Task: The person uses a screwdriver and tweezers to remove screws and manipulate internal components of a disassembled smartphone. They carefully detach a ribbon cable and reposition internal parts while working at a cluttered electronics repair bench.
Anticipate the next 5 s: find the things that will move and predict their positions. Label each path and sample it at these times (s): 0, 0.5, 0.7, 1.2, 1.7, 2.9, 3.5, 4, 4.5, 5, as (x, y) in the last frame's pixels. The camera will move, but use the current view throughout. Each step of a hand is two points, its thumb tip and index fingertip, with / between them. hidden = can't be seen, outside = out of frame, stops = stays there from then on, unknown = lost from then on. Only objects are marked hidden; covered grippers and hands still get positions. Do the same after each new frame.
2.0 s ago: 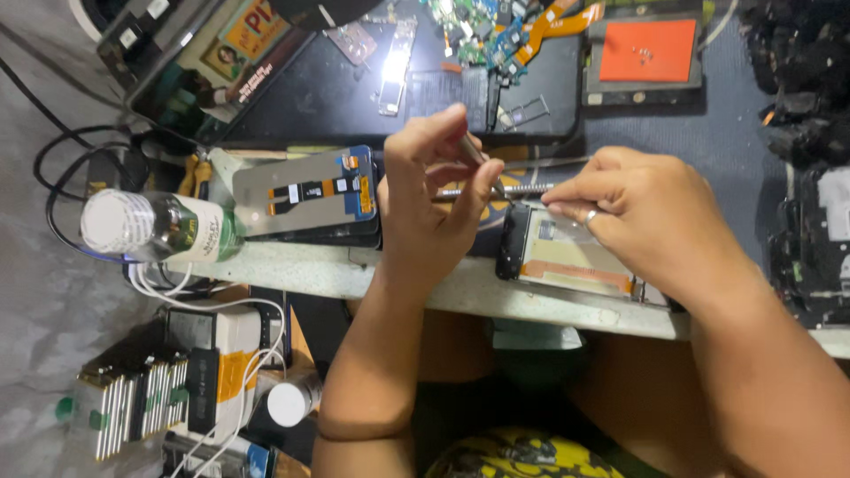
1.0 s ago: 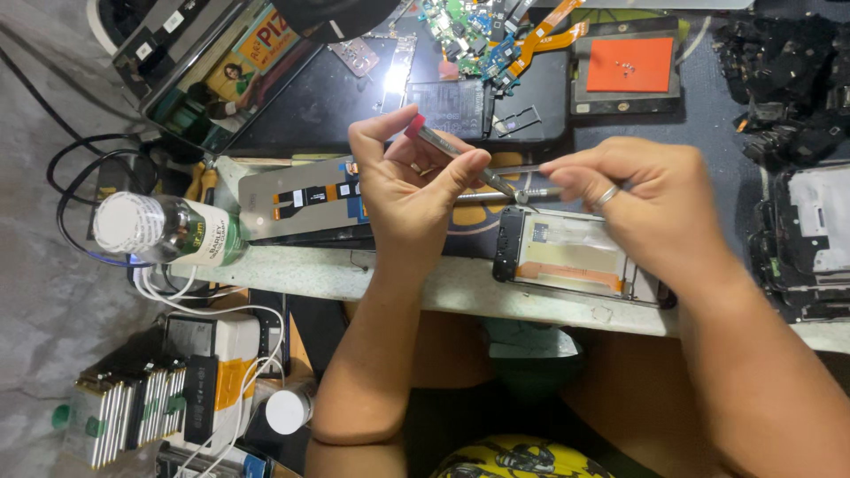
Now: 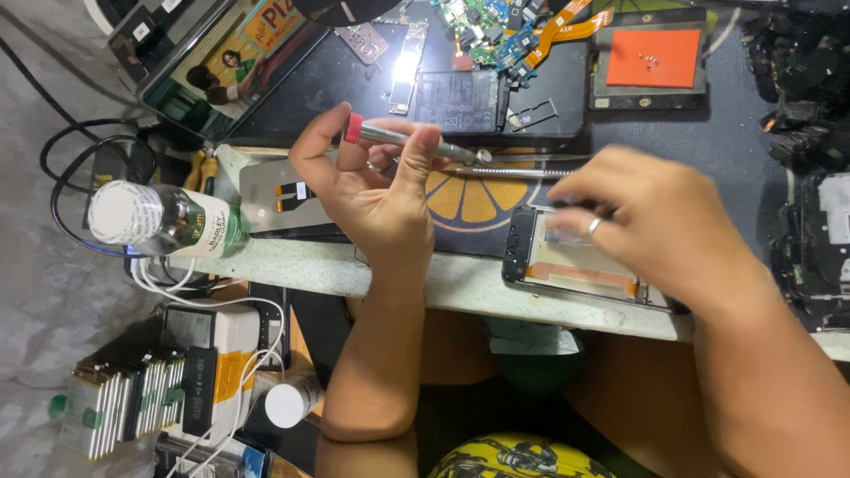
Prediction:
precision screwdriver with red cap: (412, 142) (482, 169) (491, 182) (504, 193) (507, 192) (463, 164) (471, 202) (481, 200) (518, 210) (513, 207)
disassembled smartphone body: (590, 258) (594, 250) (601, 248) stops
left hand: (428, 131)/(352, 112) (510, 184)/(459, 139) (518, 191)/(471, 155) (525, 197)/(495, 166) (534, 200)/(499, 163) (484, 165)/(423, 122) (494, 208)/(439, 180) (505, 204)/(458, 175) (529, 207)/(511, 180) (526, 206)/(511, 175)
right hand: (555, 222)/(560, 196) (586, 209)/(564, 201) (590, 203)/(564, 201) (580, 213)/(538, 199) (539, 213)/(540, 195) (547, 195)/(545, 179) (559, 219)/(533, 204) (558, 221)/(530, 207) (564, 218)/(529, 207) (549, 225)/(528, 211)

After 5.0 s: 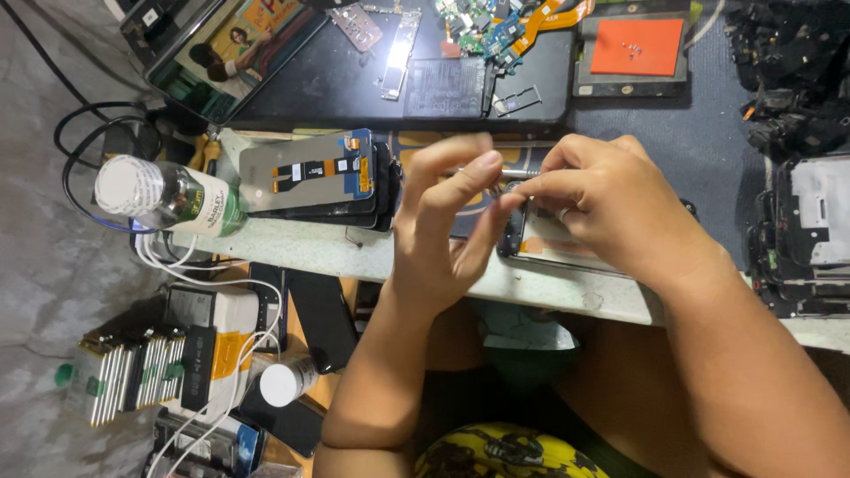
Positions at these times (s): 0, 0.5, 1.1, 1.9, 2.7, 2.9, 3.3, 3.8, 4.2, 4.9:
precision screwdriver with red cap: (495, 189) (501, 187) (507, 185) (487, 172) (451, 172) (464, 173) (471, 187) (463, 203) (461, 213) (483, 200)
left hand: (511, 189)/(490, 155) (518, 190)/(519, 158) (505, 185)/(502, 153) (499, 177)/(467, 132) (475, 172)/(401, 144) (487, 174)/(414, 139) (493, 192)/(431, 160) (481, 205)/(429, 182) (480, 215)/(428, 195) (493, 205)/(462, 179)
right hand: (540, 212)/(519, 198) (539, 212)/(522, 199) (541, 212)/(522, 196) (537, 208)/(520, 194) (528, 210)/(537, 196) (527, 210)/(530, 193) (551, 201)/(536, 192) (545, 205)/(535, 189) (562, 199)/(537, 188) (560, 197)/(538, 190)

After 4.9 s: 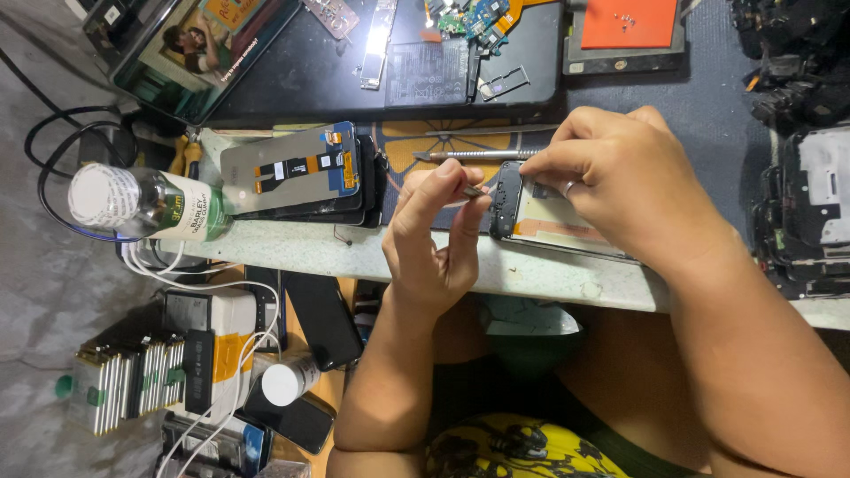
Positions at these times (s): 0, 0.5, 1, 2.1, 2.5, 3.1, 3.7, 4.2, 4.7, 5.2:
precision screwdriver with red cap: (470, 190) (482, 190) (495, 190) (494, 191) (496, 181) (487, 177) (452, 183) (446, 171) (469, 196) (490, 199)
disassembled smartphone body: (584, 216) (587, 217) (593, 217) (597, 212) (599, 213) (598, 211) (601, 209) (606, 214) (597, 210) (597, 212)
left hand: (482, 195)/(445, 169) (491, 193)/(484, 172) (513, 193)/(480, 163) (501, 190)/(482, 166) (500, 184)/(485, 148) (505, 184)/(472, 147) (478, 191)/(400, 157) (471, 174)/(379, 142) (489, 201)/(429, 177) (507, 204)/(463, 172)
right hand: (553, 182)/(530, 175) (561, 182)/(531, 174) (543, 182)/(531, 176) (532, 191)/(528, 180) (527, 213)/(517, 193) (523, 207)/(514, 190) (525, 215)/(517, 189) (525, 207)/(532, 183) (537, 196)/(529, 180) (535, 196)/(526, 178)

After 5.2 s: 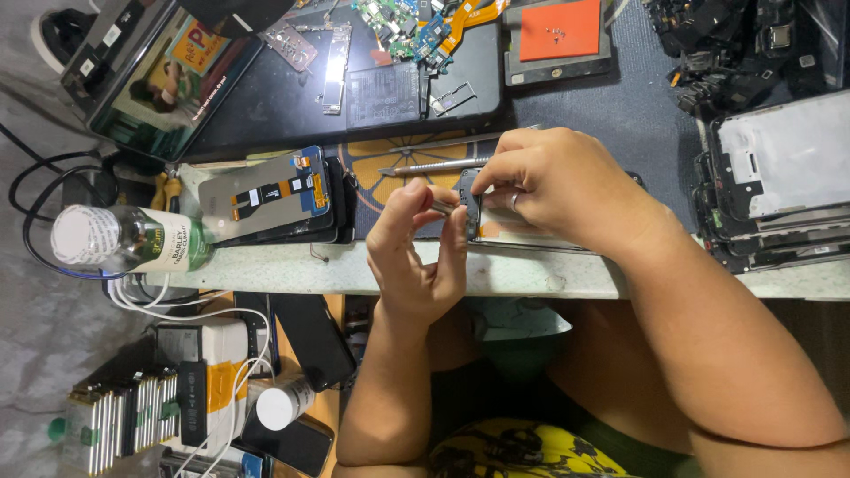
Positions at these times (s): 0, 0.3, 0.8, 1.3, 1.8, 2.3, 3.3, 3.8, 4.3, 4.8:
precision screwdriver with red cap: (441, 207) (450, 210) (454, 211) (458, 211) (466, 211) (475, 210) (459, 204) (420, 197) (404, 198) (414, 199)
left hand: (461, 211)/(409, 185) (465, 207)/(427, 189) (480, 212)/(456, 197) (477, 214)/(438, 189) (497, 209)/(467, 176) (486, 210)/(462, 184) (475, 209)/(436, 175) (447, 208)/(369, 182) (435, 201)/(341, 182) (451, 195)/(358, 182)
right hand: (490, 202)/(480, 186) (489, 198)/(481, 186) (490, 203)/(485, 187) (496, 201)/(486, 189) (493, 199)/(491, 185) (494, 200)/(484, 188) (493, 201)/(486, 189) (495, 212)/(480, 194) (486, 217)/(488, 198) (471, 237)/(495, 207)

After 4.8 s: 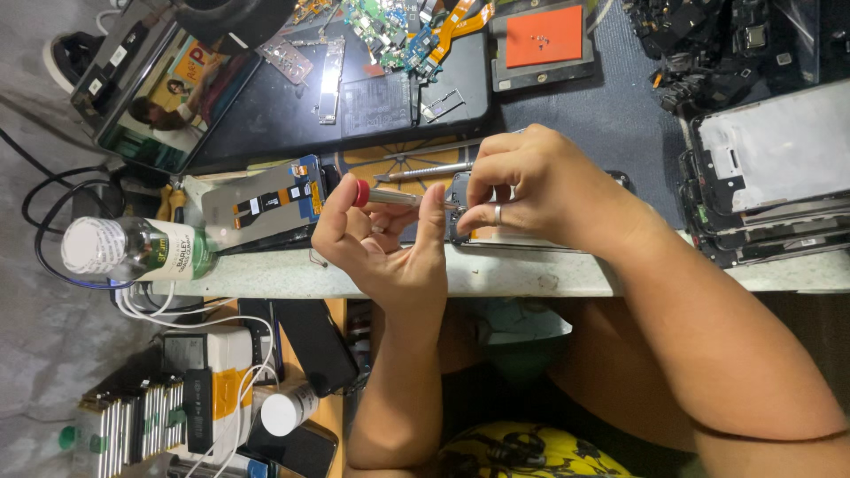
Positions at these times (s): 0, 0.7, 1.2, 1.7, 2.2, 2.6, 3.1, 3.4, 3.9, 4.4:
precision screwdriver with red cap: (402, 199) (408, 214) (427, 216) (432, 204) (436, 206) (439, 205) (436, 209) (429, 208) (436, 214) (431, 209)
left hand: (440, 194)/(347, 184) (438, 213)/(370, 199) (442, 219)/(397, 200) (440, 213)/(406, 182) (439, 217)/(408, 186) (448, 208)/(414, 182) (452, 213)/(419, 193) (441, 218)/(406, 198) (460, 211)/(411, 194) (452, 222)/(401, 187)
right hand: (461, 235)/(484, 205) (482, 209)/(469, 192) (480, 205)/(468, 193) (484, 204)/(467, 192) (484, 206)/(466, 189) (481, 202)/(466, 190) (480, 205)/(467, 189) (480, 207)/(467, 190) stops

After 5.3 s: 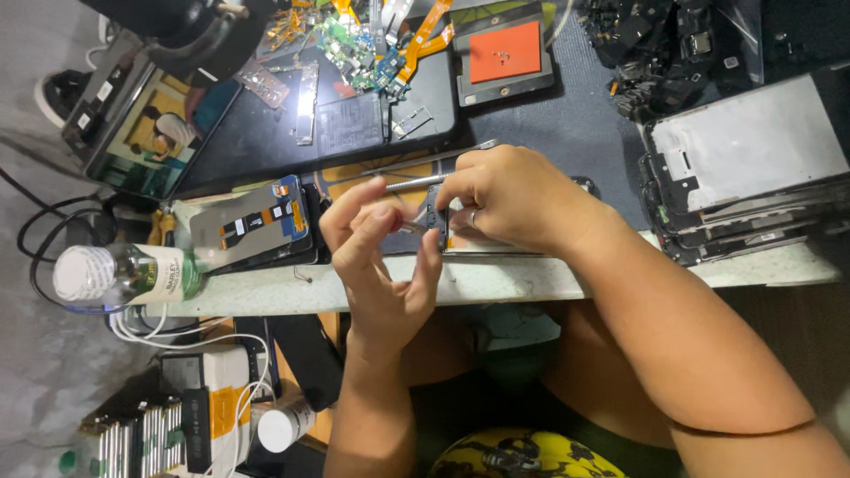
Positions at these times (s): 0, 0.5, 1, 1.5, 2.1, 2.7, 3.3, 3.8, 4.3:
precision screwdriver with red cap: (410, 227) (405, 223) (384, 225) (374, 222) (374, 227) (379, 228) (390, 220) (371, 226) (373, 219)
left hand: (434, 231)/(381, 215) (432, 228)/(374, 205) (412, 226)/(339, 211) (410, 220)/(316, 215) (403, 222)/(317, 216) (412, 226)/(333, 219) (418, 225)/(353, 206) (407, 226)/(316, 222) (409, 217)/(323, 209)
right hand: (457, 222)/(442, 208) (460, 220)/(447, 206) (454, 222)/(442, 206) (448, 243)/(446, 223) (452, 230)/(442, 217) (452, 231)/(442, 217) (452, 232)/(441, 215) (449, 236)/(442, 218) (443, 227)/(442, 212)

